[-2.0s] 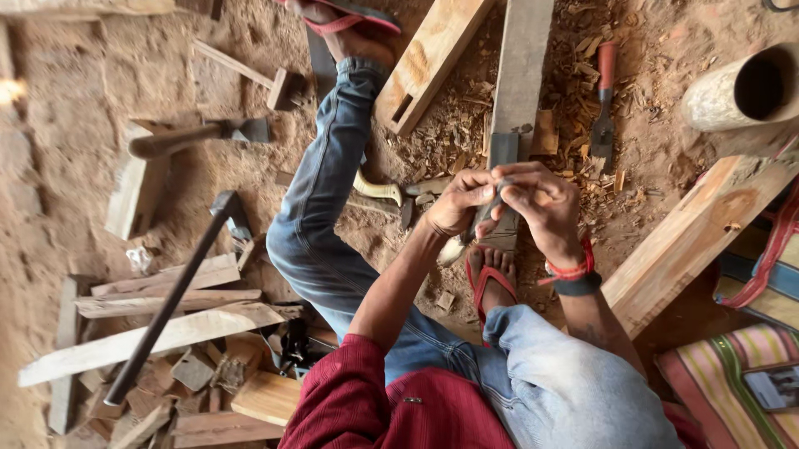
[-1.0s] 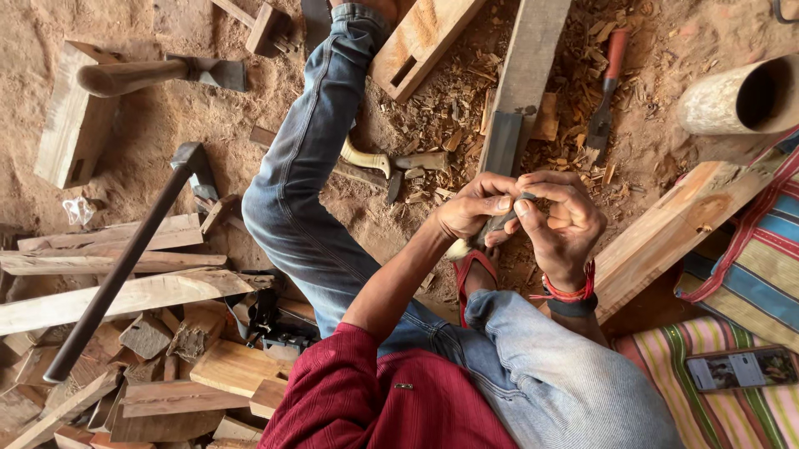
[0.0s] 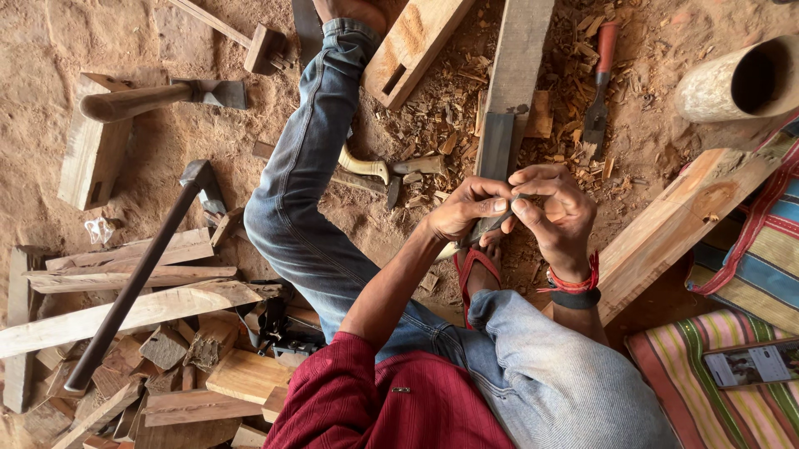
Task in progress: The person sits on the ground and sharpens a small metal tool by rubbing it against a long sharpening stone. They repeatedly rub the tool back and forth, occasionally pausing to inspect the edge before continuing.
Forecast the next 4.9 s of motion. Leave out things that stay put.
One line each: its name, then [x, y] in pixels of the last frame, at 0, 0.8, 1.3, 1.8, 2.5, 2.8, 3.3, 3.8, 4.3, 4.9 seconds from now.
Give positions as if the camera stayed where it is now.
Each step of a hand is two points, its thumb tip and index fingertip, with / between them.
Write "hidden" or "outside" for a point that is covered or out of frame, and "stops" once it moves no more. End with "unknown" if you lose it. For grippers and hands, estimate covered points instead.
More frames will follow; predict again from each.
chisel with pale wooden handle: [479, 228] [412, 155] [413, 168] [416, 168] [412, 160] [415, 167] [415, 167] [414, 168] [417, 170] [414, 182]
left hand: [503, 203]/[518, 206] [479, 134]/[476, 135] [474, 169]/[483, 155] [474, 172]/[485, 155] [469, 150]/[487, 138] [472, 179]/[489, 153] [482, 166]/[490, 148] [472, 170]/[488, 154] [475, 172]/[494, 155] [472, 182]/[489, 161]
right hand: [521, 200]/[521, 191] [512, 169]/[531, 148] [460, 198]/[481, 158] [456, 205]/[486, 156] [454, 193]/[482, 145] [456, 206]/[483, 159] [456, 210]/[481, 161] [455, 211]/[484, 161] [457, 212]/[483, 162] [454, 219]/[481, 172]

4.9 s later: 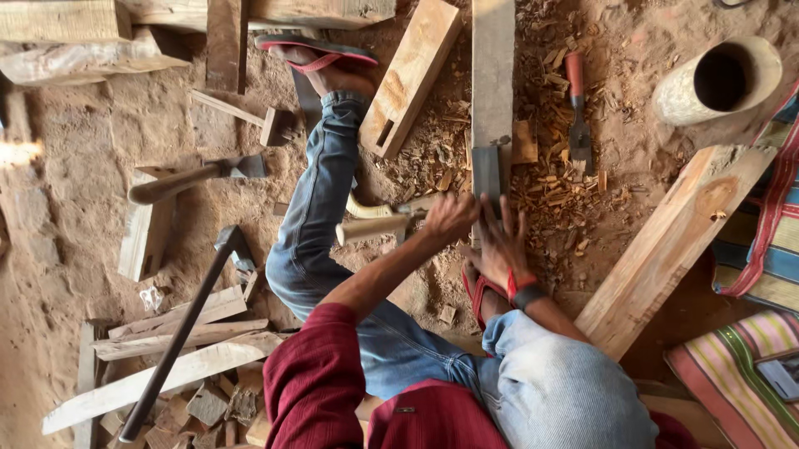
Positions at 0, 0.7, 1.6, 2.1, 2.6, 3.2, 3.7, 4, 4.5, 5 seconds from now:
chisel with pale wooden handle: [417, 220] [455, 216] [469, 214] [474, 222] [480, 224] [483, 223] [487, 217] [489, 217] [474, 234] [471, 241]
left hand: [471, 213]/[484, 191] [433, 146]/[452, 142] [461, 225]/[474, 203] [469, 220]/[482, 201] [472, 215]/[484, 196] [479, 212]/[492, 195] [482, 207]/[491, 188] [486, 208]/[499, 191] [464, 186]/[479, 170] [466, 193]/[481, 173]
right hand: [458, 249]/[477, 202] [457, 256]/[439, 257] [457, 259]/[455, 248] [471, 252]/[463, 250] [480, 241]/[473, 251] [486, 235]/[476, 247] [486, 224]/[476, 240] [486, 225]/[479, 239] [466, 281]/[465, 273] [454, 292]/[459, 284]

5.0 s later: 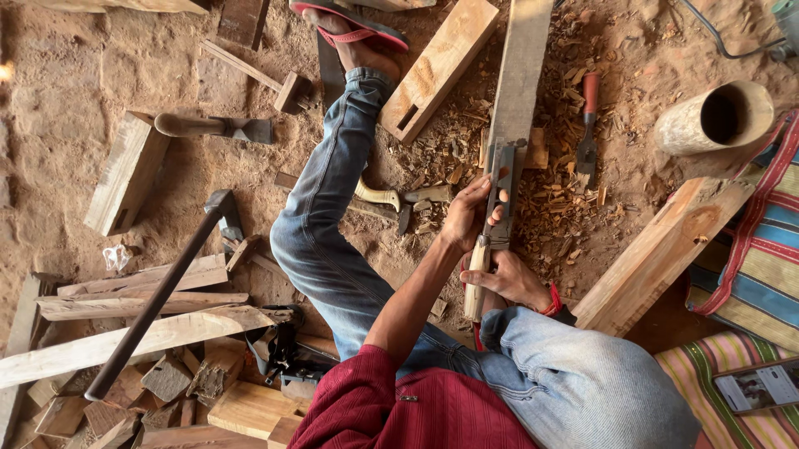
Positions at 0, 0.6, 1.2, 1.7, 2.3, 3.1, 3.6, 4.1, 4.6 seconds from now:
chisel with pale wooden handle: [484, 232] [494, 224] [500, 236] [504, 236] [543, 230] [514, 226] [507, 228] [485, 229] [447, 199]
left hand: [485, 185]/[501, 169] [491, 182]/[501, 166] [487, 63]/[496, 71] [511, 188]/[517, 183] [561, 184]/[565, 187] [526, 181]/[537, 179] [509, 187]/[525, 170] [490, 174]/[500, 164] [491, 167]/[493, 155]
right hand: [465, 278]/[466, 273] [487, 246]/[475, 243] [496, 239]/[485, 243] [496, 238]/[494, 232] [536, 238]/[518, 236] [524, 233]/[508, 229] [512, 233]/[500, 239] [494, 232]/[477, 241] [489, 234]/[479, 223]

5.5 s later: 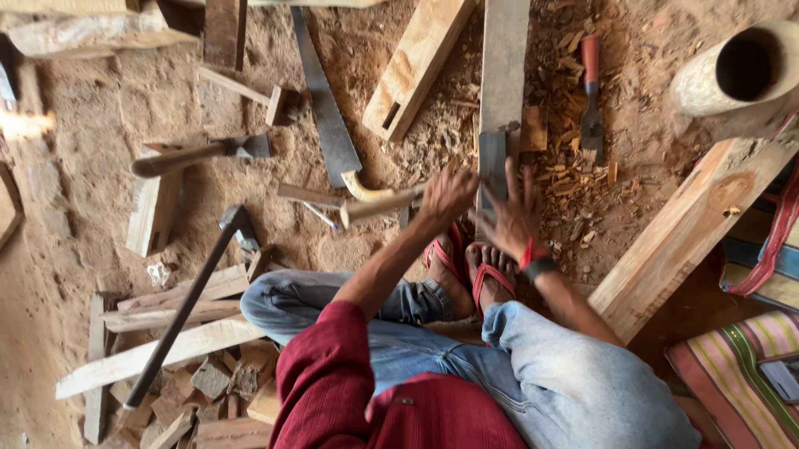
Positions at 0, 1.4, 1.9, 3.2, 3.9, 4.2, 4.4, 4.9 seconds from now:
chisel with pale wooden handle: [418, 195] [423, 160] [429, 159] [432, 199] [427, 155] [429, 202] [427, 156] [429, 151]
left hand: [468, 188]/[475, 175] [470, 160]/[482, 141] [469, 158]/[485, 140] [476, 207]/[493, 188] [471, 157]/[486, 139] [472, 212]/[488, 193] [475, 155]/[487, 137] [469, 162]/[479, 139]
right hand: [469, 216]/[483, 175] [474, 192]/[487, 144] [476, 186]/[486, 137] [473, 234]/[491, 188] [477, 185]/[492, 140] [473, 237]/[490, 194] [475, 186]/[489, 140] [477, 181]/[490, 137]

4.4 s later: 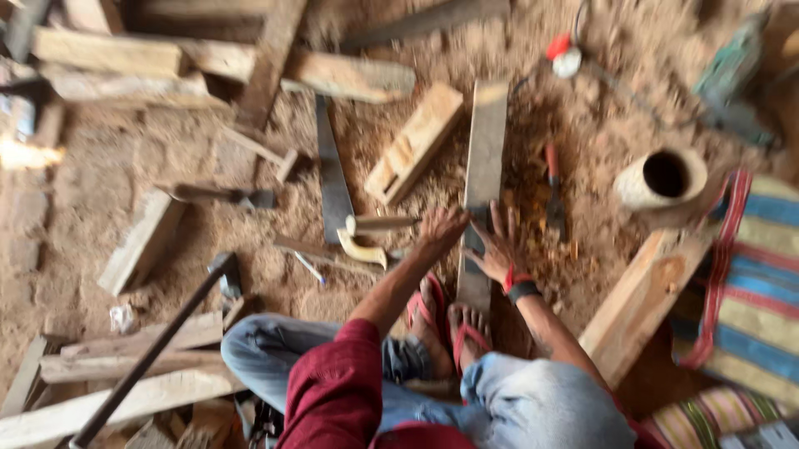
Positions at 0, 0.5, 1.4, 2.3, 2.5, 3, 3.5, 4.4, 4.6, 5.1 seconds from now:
chisel with pale wooden handle: [418, 222] [419, 219] [416, 249] [416, 262] [415, 228] [413, 234] [413, 236] [410, 267] [411, 215] [416, 251]
left hand: [460, 225]/[471, 211] [453, 231]/[463, 212] [464, 249]/[475, 235] [457, 264]/[471, 255] [454, 237]/[467, 220] [457, 238]/[465, 225] [453, 240]/[466, 226] [448, 273]/[469, 262] [448, 228]/[456, 212] [445, 243]/[445, 236]
right hand: [459, 251]/[472, 213] [461, 247]/[473, 211] [464, 275]/[472, 239] [457, 294]/[473, 254] [463, 258]/[476, 220] [458, 267]/[471, 231] [456, 262]/[470, 224] [452, 304]/[469, 264] [455, 244]/[468, 209] outside/[525, 354]

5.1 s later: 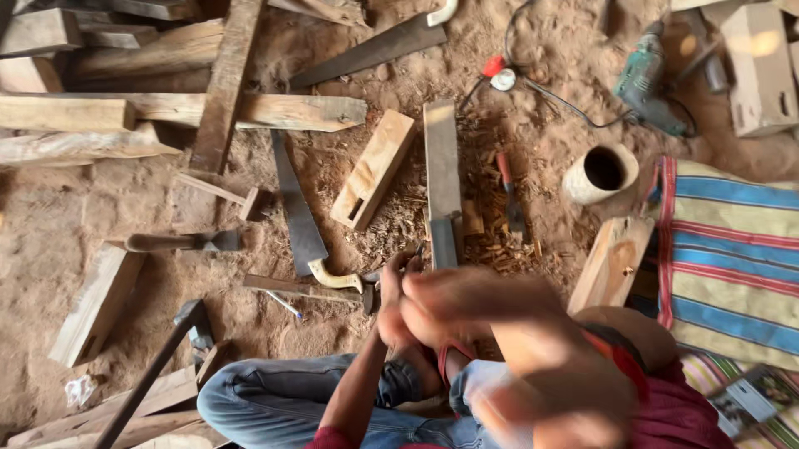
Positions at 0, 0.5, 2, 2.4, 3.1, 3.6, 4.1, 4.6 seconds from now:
chisel with pale wooden handle: [390, 271] hidden [436, 299] [412, 317] [409, 317] [373, 232] [393, 267] [403, 296]
left hand: [416, 258]/[416, 252] [410, 261]/[406, 251] [450, 290]/[458, 280] [410, 275]/[414, 269] [414, 283]/[415, 273] [377, 210]/[370, 190] [414, 237]/[415, 225] [426, 271]/[426, 262]
right hand: [573, 445]/[485, 330] [596, 404]/[553, 327] [461, 275]/[460, 264] [444, 275]/[467, 240] [467, 272]/[465, 252] [444, 277]/[474, 246] [441, 269]/[469, 245] [444, 272]/[470, 254]

